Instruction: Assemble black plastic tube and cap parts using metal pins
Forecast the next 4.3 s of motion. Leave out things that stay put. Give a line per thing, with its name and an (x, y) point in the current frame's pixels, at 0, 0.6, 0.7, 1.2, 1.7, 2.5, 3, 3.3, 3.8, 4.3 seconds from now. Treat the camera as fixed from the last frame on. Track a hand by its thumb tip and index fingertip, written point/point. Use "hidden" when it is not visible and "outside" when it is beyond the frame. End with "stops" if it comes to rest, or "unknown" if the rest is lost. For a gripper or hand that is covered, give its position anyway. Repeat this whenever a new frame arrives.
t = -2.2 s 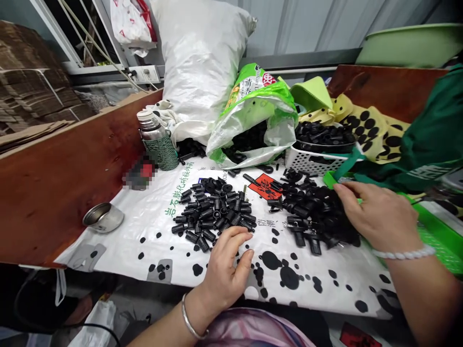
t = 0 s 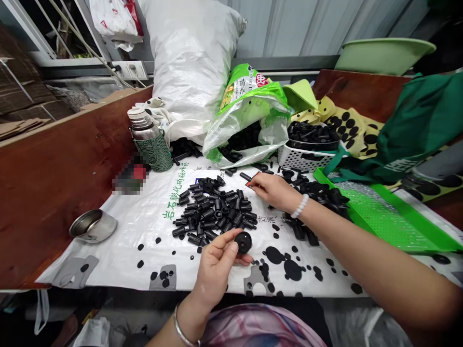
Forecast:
black round plastic cap: (243, 242) (253, 240) (257, 241) (270, 245) (279, 256) (281, 262) (280, 264) (280, 267) (282, 264) (270, 264)
flat metal pin: (250, 180) (269, 223) (274, 234) (279, 250) hidden hidden hidden (283, 266) hidden hidden
left hand: (238, 241)/(241, 231) (258, 247)/(248, 228) (262, 248)/(251, 229) (275, 255)/(261, 232) (275, 266)/(269, 243) (273, 253)/(277, 251) (270, 255)/(285, 267) (271, 270)/(280, 261) (266, 266)/(272, 256) (257, 257)/(263, 265)
right hand: (249, 190)/(248, 189) (280, 225)/(272, 217) (286, 232)/(278, 226) (291, 252)/(280, 251) (300, 263)/(279, 263) (291, 266)/(282, 261) (286, 270)/(280, 264) (287, 271)/(281, 267) (283, 282)/(272, 248) (271, 274)/(260, 247)

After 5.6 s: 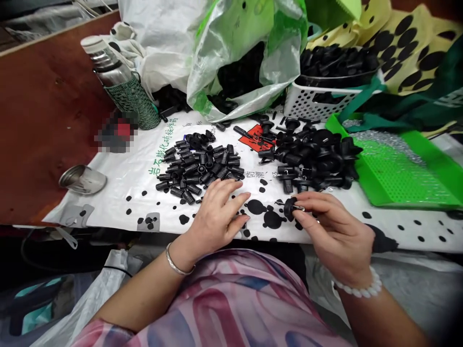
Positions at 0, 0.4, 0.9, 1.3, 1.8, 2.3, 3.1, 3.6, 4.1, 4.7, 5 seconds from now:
black round plastic cap: (290, 208) (295, 210) (292, 213) (281, 214) (280, 214) (282, 216) (282, 218) (298, 205) (270, 201) hidden hidden
flat metal pin: (299, 208) (303, 210) (300, 214) (288, 214) hidden hidden (289, 220) (307, 203) hidden hidden hidden
black plastic tube: hidden hidden hidden hidden hidden hidden hidden (254, 157) (249, 172) (217, 183) (221, 188)
small black plastic rod: hidden hidden hidden hidden hidden hidden hidden (249, 197) (249, 197) (233, 195) (227, 181)
left hand: (246, 214)/(250, 195) (234, 184)/(235, 166) (231, 172)/(232, 160) (253, 170)/(254, 159) (236, 184)/(239, 171) (259, 179)/(261, 169) (246, 171)/(243, 168) (259, 146)/(259, 156) (252, 167)/(247, 164) (215, 179)/(222, 173) (217, 187)/(223, 182)
right hand: (297, 211)/(297, 207) (299, 213)/(302, 207) (296, 219)/(299, 211) (289, 218)/(290, 213) (288, 219)/(286, 214) (291, 220)/(289, 215) (290, 223)/(289, 216) (301, 207)/(302, 204) (275, 202)/(274, 200) (236, 198)/(237, 199) (243, 187)/(236, 177)

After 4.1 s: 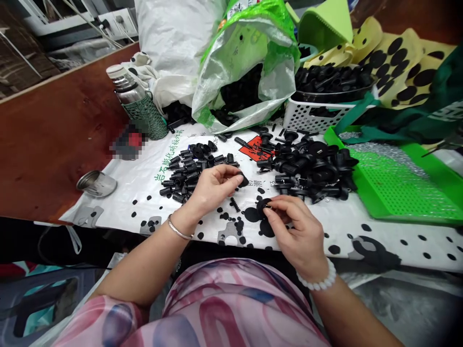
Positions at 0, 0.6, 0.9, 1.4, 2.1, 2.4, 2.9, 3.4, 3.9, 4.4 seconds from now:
black round plastic cap: (263, 208) hidden hidden hidden hidden hidden hidden hidden (263, 193) (253, 204)
black plastic tube: (243, 180) (213, 190) (215, 195) (229, 205) (234, 211) (238, 217) (243, 222) (236, 217) (241, 216) (241, 221)
small black plastic rod: (234, 204) (228, 202) (219, 188) (227, 202) hidden hidden hidden hidden hidden hidden
left hand: (245, 175)/(242, 173) (210, 185)/(217, 181) (212, 193)/(218, 189) (225, 202)/(233, 201) (233, 210)/(234, 205) (233, 211)/(233, 213) (243, 222)/(242, 220) (240, 223)/(243, 213) (243, 222)/(251, 212) (241, 229)/(250, 216)
right hand: (269, 210)/(267, 207) (232, 205)/(233, 207) (236, 194)/(230, 185) (244, 206)/(239, 196) (247, 213)/(244, 214) (252, 221)/(244, 219) (256, 220)/(247, 216) (276, 200)/(266, 190) (273, 193)/(267, 189) (263, 205)/(254, 199)

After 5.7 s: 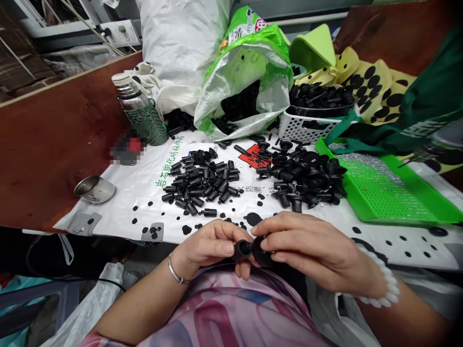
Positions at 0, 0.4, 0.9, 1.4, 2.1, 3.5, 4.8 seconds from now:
black round plastic cap: (261, 251) (284, 234) (263, 239) (256, 243) (258, 233) (258, 225) (253, 225)
flat metal pin: hidden (298, 228) hidden hidden (266, 236) hidden hidden
black plastic tube: (243, 250) (245, 238) (243, 240) (242, 242) (247, 231) (249, 223) hidden
left hand: (232, 249)/(250, 254) (239, 238)/(253, 241) (236, 231)/(251, 237) (241, 230)/(249, 243) (247, 218)/(246, 227) (250, 217)/(248, 219) (245, 220)/(255, 201)
right hand: (274, 251)/(261, 251) (293, 229)/(286, 228) (279, 238)/(267, 236) (271, 241)/(258, 239) (266, 246)/(253, 222) (263, 236)/(257, 207) (254, 215)/(248, 232)

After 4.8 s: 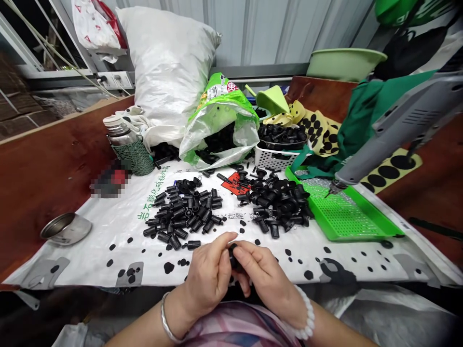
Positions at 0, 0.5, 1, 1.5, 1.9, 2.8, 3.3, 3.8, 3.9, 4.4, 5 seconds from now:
black round plastic cap: (234, 255) (234, 247) (228, 242) (226, 250) hidden hidden hidden hidden hidden hidden hidden
flat metal pin: hidden hidden hidden hidden hidden hidden hidden hidden hidden (222, 217) (226, 239)
left hand: (226, 251)/(234, 231) (224, 241)/(231, 222) (216, 232)/(223, 218) (219, 233)/(227, 217) (229, 243)/(235, 219) (217, 245)/(223, 235) (216, 255)/(224, 245) (222, 257)/(228, 253) (221, 257)/(228, 253) (215, 250)/(223, 244) (227, 239)/(224, 258)
right hand: (233, 246)/(229, 263) (236, 235)/(229, 252) (228, 249)/(223, 228) (230, 259)/(220, 235) (228, 238)/(221, 242) (264, 198)/(271, 183) (237, 181)/(240, 184) (232, 196)/(234, 197) (234, 202)/(237, 204) (224, 216)/(221, 216) (238, 253)/(223, 248)

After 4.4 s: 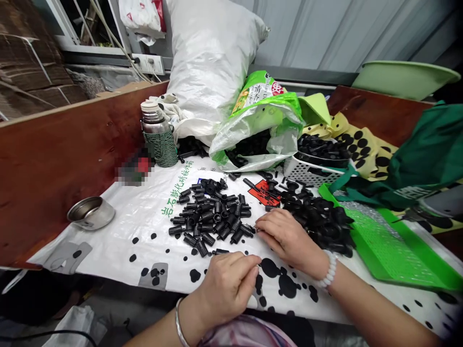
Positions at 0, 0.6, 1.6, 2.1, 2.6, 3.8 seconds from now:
flat metal pin: (258, 229) (270, 260) (292, 274) (293, 277) (293, 280) (293, 274)
black round plastic cap: hidden hidden (221, 187) (219, 187) (228, 194) (277, 262)
left hand: (254, 270)/(262, 263) (273, 261)/(264, 281) (280, 273)/(285, 273) (216, 191)/(219, 181) (228, 193)/(223, 187) (267, 263)/(274, 245)
right hand: (261, 229)/(255, 228) (290, 282)/(270, 272) unknown

